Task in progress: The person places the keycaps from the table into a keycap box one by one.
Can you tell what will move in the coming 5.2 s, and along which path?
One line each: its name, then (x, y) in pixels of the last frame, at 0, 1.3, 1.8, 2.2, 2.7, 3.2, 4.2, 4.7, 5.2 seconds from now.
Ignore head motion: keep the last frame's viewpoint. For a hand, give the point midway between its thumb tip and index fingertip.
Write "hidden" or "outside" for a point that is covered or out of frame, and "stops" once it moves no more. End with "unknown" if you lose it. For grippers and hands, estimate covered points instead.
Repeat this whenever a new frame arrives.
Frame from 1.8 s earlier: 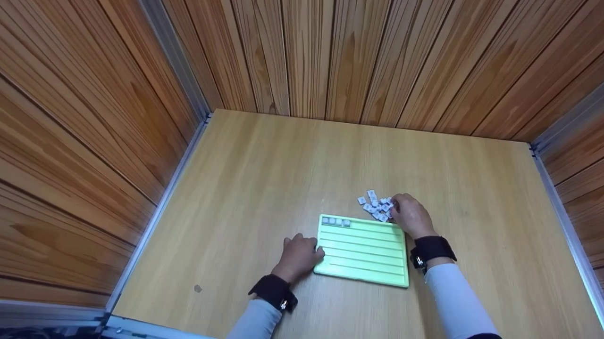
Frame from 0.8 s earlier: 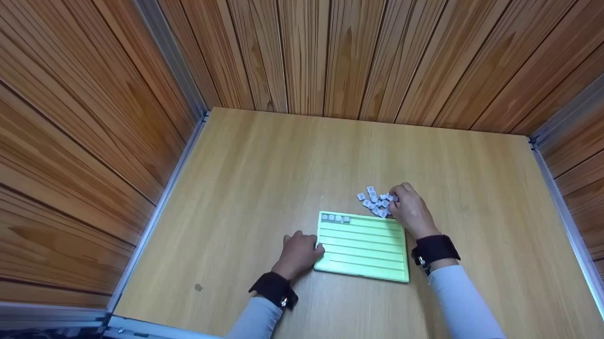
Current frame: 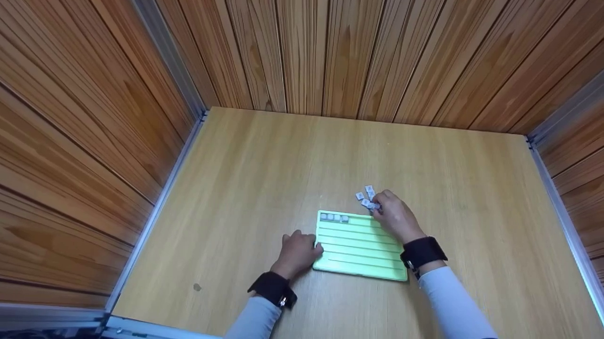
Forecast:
small white keycap: (377, 206) (353, 219) stops
right hand: (377, 207) (356, 221) (353, 221) (357, 216) (374, 210) (391, 204) (391, 198) (392, 200) (395, 197)

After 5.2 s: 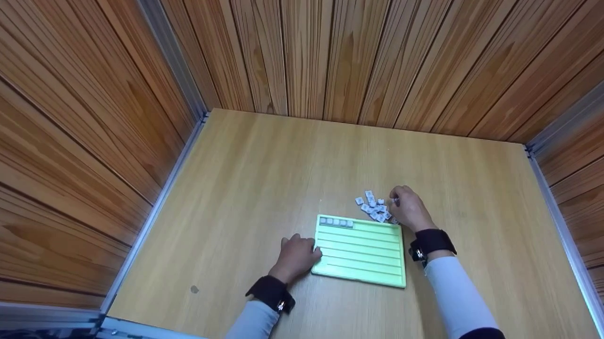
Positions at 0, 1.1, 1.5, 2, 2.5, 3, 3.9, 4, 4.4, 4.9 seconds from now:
small white keycap: (394, 201) (390, 205) (380, 209) (363, 219) (358, 224) stops
right hand: (395, 203) (391, 209) (379, 211) (368, 220) (362, 225) (363, 226) (361, 222) (362, 218) (376, 209) (385, 203)

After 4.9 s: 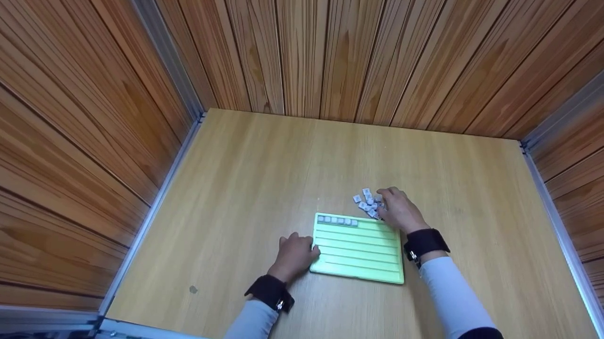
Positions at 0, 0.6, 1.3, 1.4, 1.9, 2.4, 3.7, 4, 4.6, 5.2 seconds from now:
small white keycap: (378, 199) (377, 198) (378, 197) (380, 196) (380, 204) (377, 210) (363, 223) stops
right hand: (383, 201) (378, 199) (379, 200) (379, 199) (381, 207) (380, 210) (366, 225) (364, 225) (363, 223) (377, 212)

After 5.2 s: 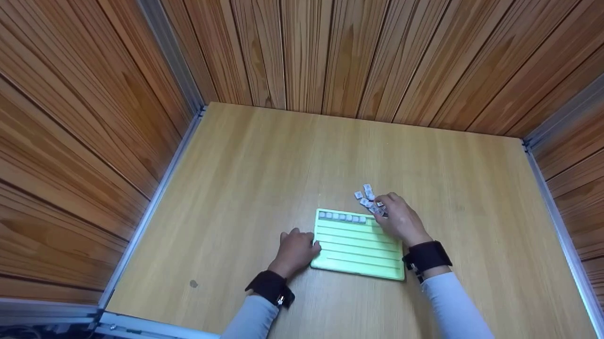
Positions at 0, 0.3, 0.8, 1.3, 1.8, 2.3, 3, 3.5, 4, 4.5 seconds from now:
small white keycap: (386, 200) (386, 200) (386, 200) (385, 200) (385, 201) (387, 198) (383, 205) (377, 211) (374, 214) (374, 215)

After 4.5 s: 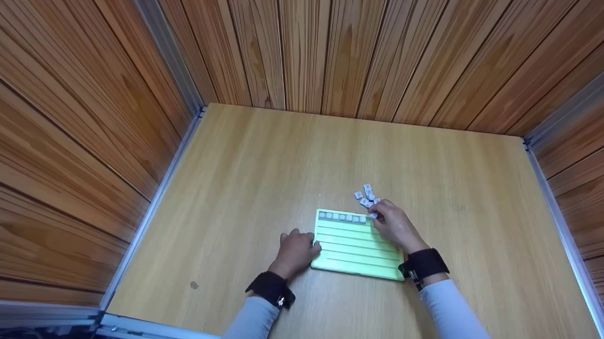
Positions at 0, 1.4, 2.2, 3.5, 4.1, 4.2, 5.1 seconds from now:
right hand: (375, 217) (372, 221) (373, 220) (379, 207) (374, 199) stops

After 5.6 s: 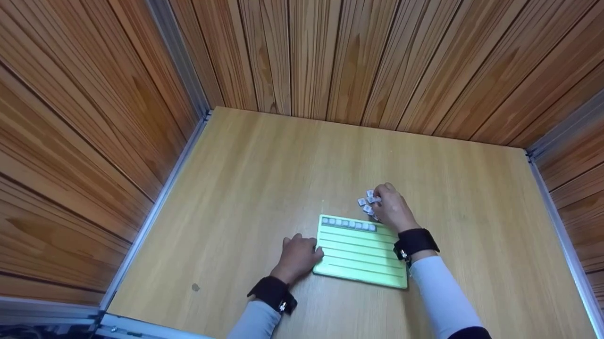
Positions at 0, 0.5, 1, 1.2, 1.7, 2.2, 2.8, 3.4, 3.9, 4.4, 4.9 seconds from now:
small white keycap: (376, 200) (377, 200) (380, 202) (379, 204) (379, 212) (380, 221) (379, 228) stops
right hand: (379, 202) (379, 202) (379, 203) (380, 205) (380, 213) (382, 222) (382, 229) (382, 230) (382, 229) (387, 219) (388, 213)

